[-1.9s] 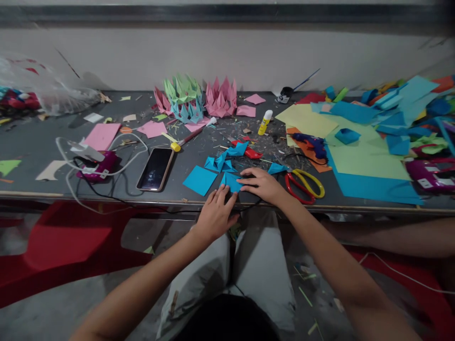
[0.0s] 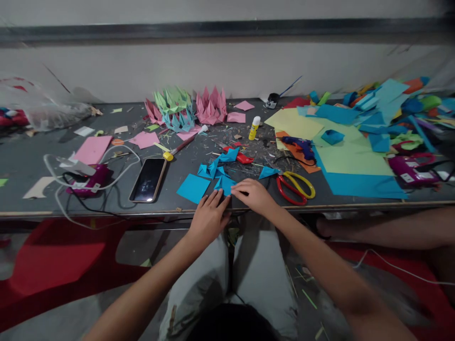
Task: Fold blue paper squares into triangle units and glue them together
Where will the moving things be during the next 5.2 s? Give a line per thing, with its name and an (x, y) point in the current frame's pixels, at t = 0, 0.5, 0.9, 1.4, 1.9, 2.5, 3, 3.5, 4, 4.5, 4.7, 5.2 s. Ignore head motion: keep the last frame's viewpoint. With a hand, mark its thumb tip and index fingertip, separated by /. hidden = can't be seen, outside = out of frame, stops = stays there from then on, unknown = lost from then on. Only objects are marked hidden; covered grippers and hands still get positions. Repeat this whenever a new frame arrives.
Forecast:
left hand: (227, 212)/(229, 196) (216, 186)/(215, 178) (218, 187)/(219, 186) (217, 187)/(216, 184) (218, 188)/(217, 186) (217, 189)/(216, 188) (226, 188)/(226, 188) (226, 186)/(226, 189) (224, 185)/(221, 184) (227, 184)/(227, 186) (229, 184)/(229, 187) (220, 182)/(213, 183)
right hand: (231, 191)/(229, 193) (228, 188)/(224, 184) (226, 190)/(223, 183) (229, 185)/(224, 174) (230, 191)/(228, 184) (227, 188)/(230, 188) (227, 190)/(227, 190) (226, 190)/(228, 190) (227, 188)/(230, 189) (230, 189)/(233, 190) (230, 188)/(233, 191) (227, 188)/(228, 189)

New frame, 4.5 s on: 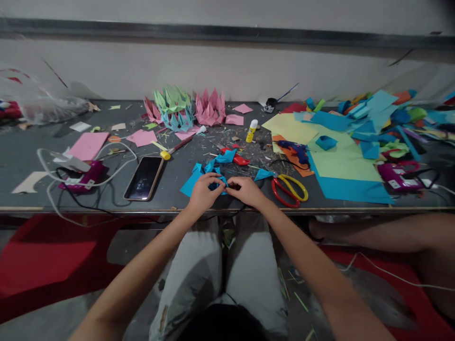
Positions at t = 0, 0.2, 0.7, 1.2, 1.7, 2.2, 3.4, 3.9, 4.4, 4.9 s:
partly folded blue paper triangle: (221, 186) (221, 186) (218, 188) (218, 188) (220, 191) (220, 193) stops
left hand: (223, 185)/(224, 186) (225, 185)/(225, 187) (216, 182)/(209, 184) (213, 184)/(212, 184) (214, 191)/(216, 192) (212, 192)/(215, 191) (209, 204)/(219, 196) (213, 218)/(223, 199) (216, 222)/(222, 198) (217, 199)/(216, 196)
right hand: (226, 190)/(229, 191) (227, 189)/(229, 192) (223, 189)/(224, 190) (223, 190)/(223, 190) (223, 189)/(223, 189) (226, 189)/(219, 189) (229, 199)/(220, 197) (231, 207)/(221, 195) (224, 206)/(219, 194) (224, 197)/(223, 197)

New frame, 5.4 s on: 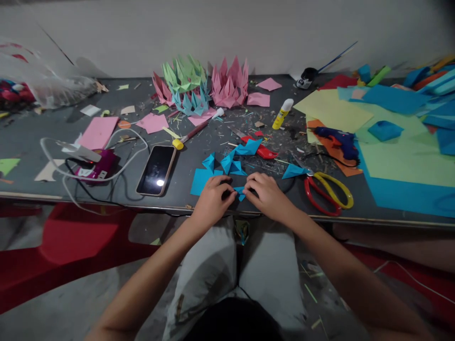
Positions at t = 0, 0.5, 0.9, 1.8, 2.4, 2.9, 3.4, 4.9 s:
partly folded blue paper triangle: (240, 193) (239, 193) (240, 193) (238, 199) (279, 150) stops
blue paper square: (202, 182) (202, 182) (202, 182) (202, 182) (225, 209) (248, 203) (241, 195) (243, 193)
left hand: (235, 193)/(234, 193) (234, 193)/(234, 194) (235, 199)/(237, 197) (233, 213)/(238, 196) (226, 211)/(228, 208) (233, 204)/(230, 207) (232, 194)/(228, 197) (232, 200)/(234, 192)
right hand: (243, 191)/(245, 193) (240, 190)/(245, 192) (241, 188)/(245, 188) (244, 214)/(240, 200) (255, 208)/(250, 190) (259, 202)/(255, 204) (252, 192)/(260, 201) (244, 202)/(243, 199)

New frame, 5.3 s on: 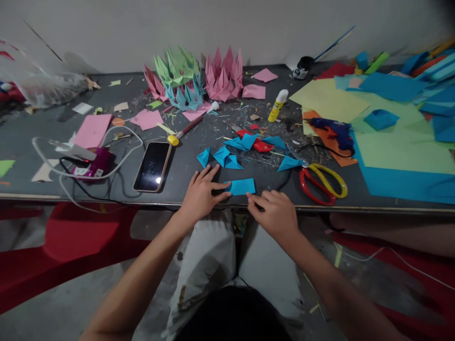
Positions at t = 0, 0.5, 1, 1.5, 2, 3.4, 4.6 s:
blue paper square: (241, 188) (241, 189) (231, 186) (230, 192) (236, 189) stops
left hand: (227, 194)/(229, 184) (229, 194)/(229, 186) (217, 196)/(221, 202) (222, 187)/(217, 174) (227, 180)/(223, 186) (232, 188)/(234, 183) (233, 189)/(234, 187)
right hand: (252, 197)/(248, 197) (255, 195)/(253, 184) (236, 189)/(239, 172) (236, 183)/(240, 190) (245, 182)/(248, 184) (244, 185)/(236, 184) (243, 186)/(237, 186)

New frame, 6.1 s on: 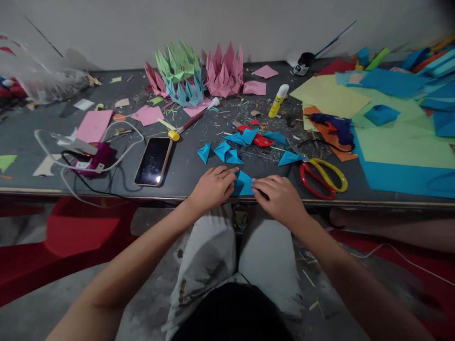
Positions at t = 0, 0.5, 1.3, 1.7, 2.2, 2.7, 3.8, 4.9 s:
blue paper square: (242, 185) (238, 184) (240, 180) (241, 175) (241, 174) (242, 174) (247, 173) (245, 177)
left hand: (233, 184)/(236, 180) (230, 185)/(234, 180) (237, 195)/(234, 187) (236, 182)/(235, 181) (237, 185)/(236, 181) (238, 186)/(239, 184) (249, 189)/(249, 186) (247, 185)/(243, 180)
right hand: (253, 189)/(251, 189) (239, 173)/(235, 169) (240, 196)/(237, 192) (249, 187)/(243, 188) (247, 177)/(255, 184) (247, 176)/(255, 182) (251, 172)/(254, 168) (248, 177)/(241, 175)

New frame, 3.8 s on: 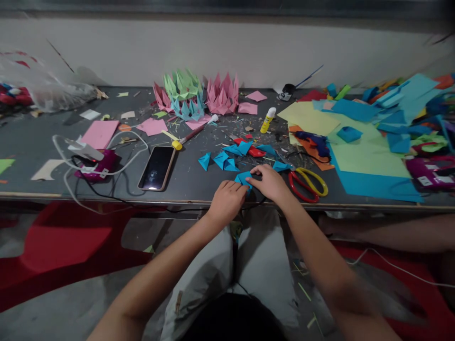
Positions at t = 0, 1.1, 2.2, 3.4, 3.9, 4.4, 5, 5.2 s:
left hand: (246, 194)/(247, 191) (244, 190)/(240, 186) (246, 190)/(244, 177) (249, 186)/(245, 175) (249, 187)/(240, 171) (249, 190)/(240, 170) (241, 191)/(242, 184) (240, 191)/(241, 184)
right hand: (248, 179)/(250, 176) (245, 183)/(239, 182) (252, 181)/(245, 178) (255, 180)/(245, 179) (261, 180)/(252, 182) (254, 193)/(246, 189) (246, 190)/(240, 178) (244, 191)/(239, 181)

